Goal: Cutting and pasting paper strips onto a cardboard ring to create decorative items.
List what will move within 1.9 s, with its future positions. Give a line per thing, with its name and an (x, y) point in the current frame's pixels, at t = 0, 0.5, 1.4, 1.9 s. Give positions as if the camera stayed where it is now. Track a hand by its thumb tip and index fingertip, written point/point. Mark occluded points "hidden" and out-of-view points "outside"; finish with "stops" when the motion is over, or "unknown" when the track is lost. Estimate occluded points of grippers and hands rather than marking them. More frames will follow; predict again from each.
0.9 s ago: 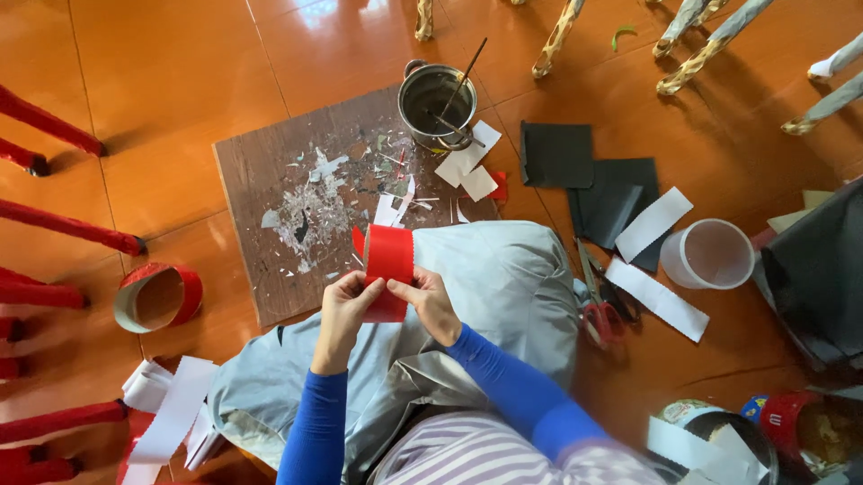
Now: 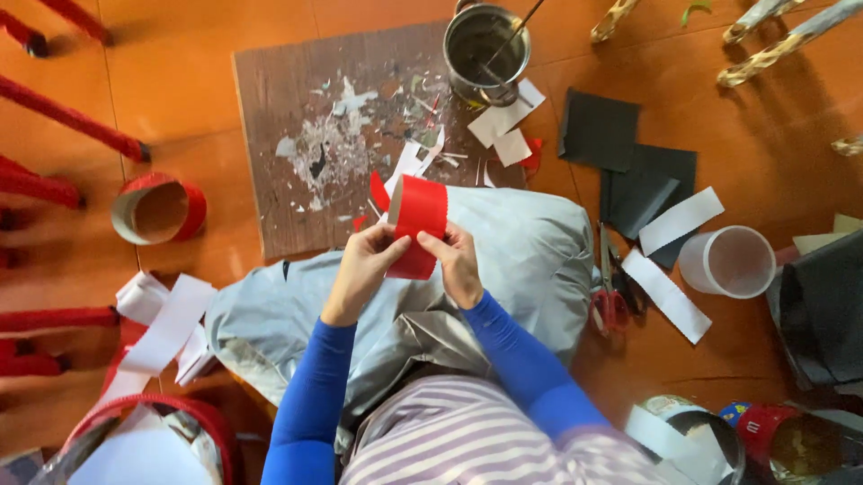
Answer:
red paper-covered cardboard ring: (417, 226) (406, 232) (407, 240) (386, 233)
left hand: (406, 240)/(409, 238) (400, 246)/(403, 248) (403, 261)/(404, 263) (380, 256)/(381, 252)
right hand: (424, 234)/(414, 223) (455, 227)/(427, 235) (415, 251)/(408, 244) (418, 258)/(412, 244)

